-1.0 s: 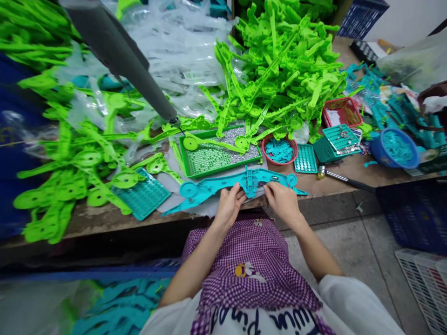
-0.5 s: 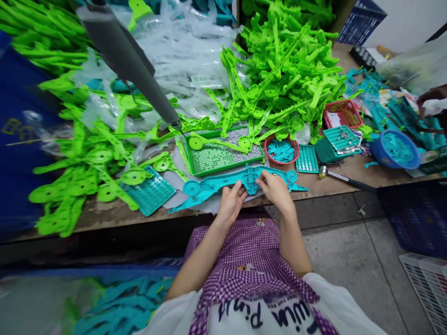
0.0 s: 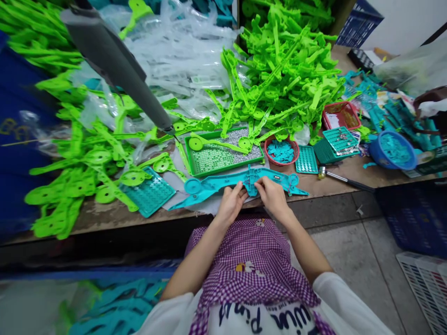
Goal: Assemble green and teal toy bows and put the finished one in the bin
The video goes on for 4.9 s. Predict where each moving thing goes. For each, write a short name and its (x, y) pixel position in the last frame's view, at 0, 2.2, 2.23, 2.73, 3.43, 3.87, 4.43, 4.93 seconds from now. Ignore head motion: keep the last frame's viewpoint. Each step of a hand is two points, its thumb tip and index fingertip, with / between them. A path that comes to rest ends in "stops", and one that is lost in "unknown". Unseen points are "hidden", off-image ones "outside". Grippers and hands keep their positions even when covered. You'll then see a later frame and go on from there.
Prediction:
left hand: (248, 180)/(243, 183) (234, 179)/(233, 179) (234, 179)/(233, 179) (233, 180)/(234, 180) (231, 181)/(231, 181) (230, 182)/(228, 183) stops

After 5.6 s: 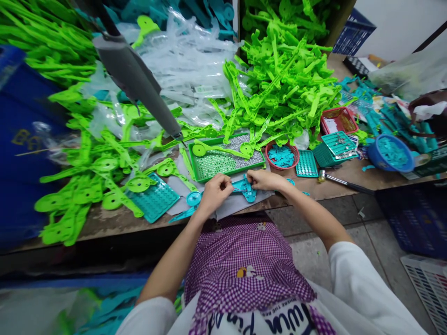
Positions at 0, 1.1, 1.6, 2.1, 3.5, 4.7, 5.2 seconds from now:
teal toy bow body: (243, 187) (241, 184) (223, 191) (240, 183) (241, 188) (247, 187) (211, 193)
left hand: (230, 185)/(228, 189) (209, 190)/(208, 191) (155, 199)/(152, 203) unknown
right hand: (255, 188)/(249, 185) (268, 179)/(264, 168) (261, 193)/(268, 170) (284, 190)/(284, 186) (244, 198)/(241, 190) (248, 201)/(247, 189) (171, 161)/(161, 156)

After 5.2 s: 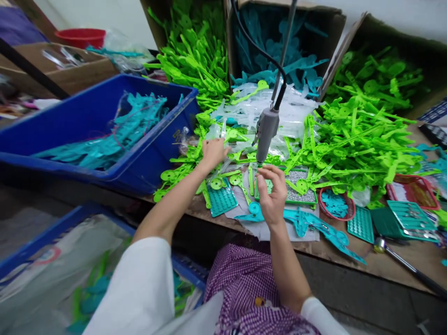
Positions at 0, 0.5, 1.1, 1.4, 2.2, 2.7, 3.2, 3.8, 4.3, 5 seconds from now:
teal toy bow body: (299, 221) (299, 221) (299, 221) (299, 221) (299, 221) (299, 221) (299, 221) (293, 224) stops
green bow limb with round end: hidden (237, 135) (228, 198) (251, 209) (262, 216) (243, 187) (259, 195) (234, 201) (235, 203) (229, 205)
left hand: (229, 151)/(226, 149) (227, 137)/(226, 133) (224, 205)/(229, 205) (219, 215)/(219, 210) (232, 202)/(236, 194) (227, 221)/(231, 216) (245, 235)/(253, 225) (236, 237)/(238, 236) (232, 237)/(234, 237) (246, 235)/(244, 223)
right hand: (265, 182)/(260, 177) (269, 211)/(264, 211) (242, 217)/(242, 213) (259, 223)/(260, 220) (274, 227)/(271, 222) (259, 202)/(256, 199) (274, 210)/(272, 205) (253, 212)/(250, 212) (251, 214)/(251, 216) (250, 198)/(247, 200)

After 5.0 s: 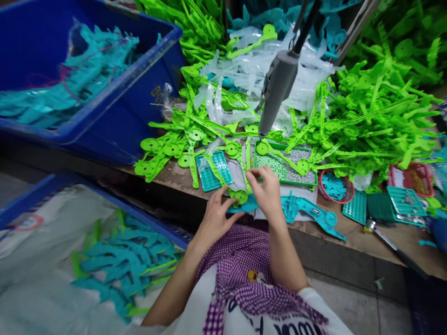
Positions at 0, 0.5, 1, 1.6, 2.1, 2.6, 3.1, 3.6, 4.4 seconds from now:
left hand: (242, 212)/(239, 201) (243, 212)/(238, 205) (243, 212)/(239, 204) (232, 192)/(227, 175) (217, 189)/(222, 190) (216, 189)/(217, 189) (211, 186)/(212, 190) (216, 183)/(218, 178) (218, 188)/(216, 190)
right hand: (247, 175)/(244, 177) (243, 170)/(241, 173) (241, 171)/(238, 173) (242, 175)/(242, 177) (239, 186)/(235, 180) (228, 182)/(227, 175) (228, 182)/(227, 176) (224, 176)/(224, 175) (216, 187)/(215, 188)

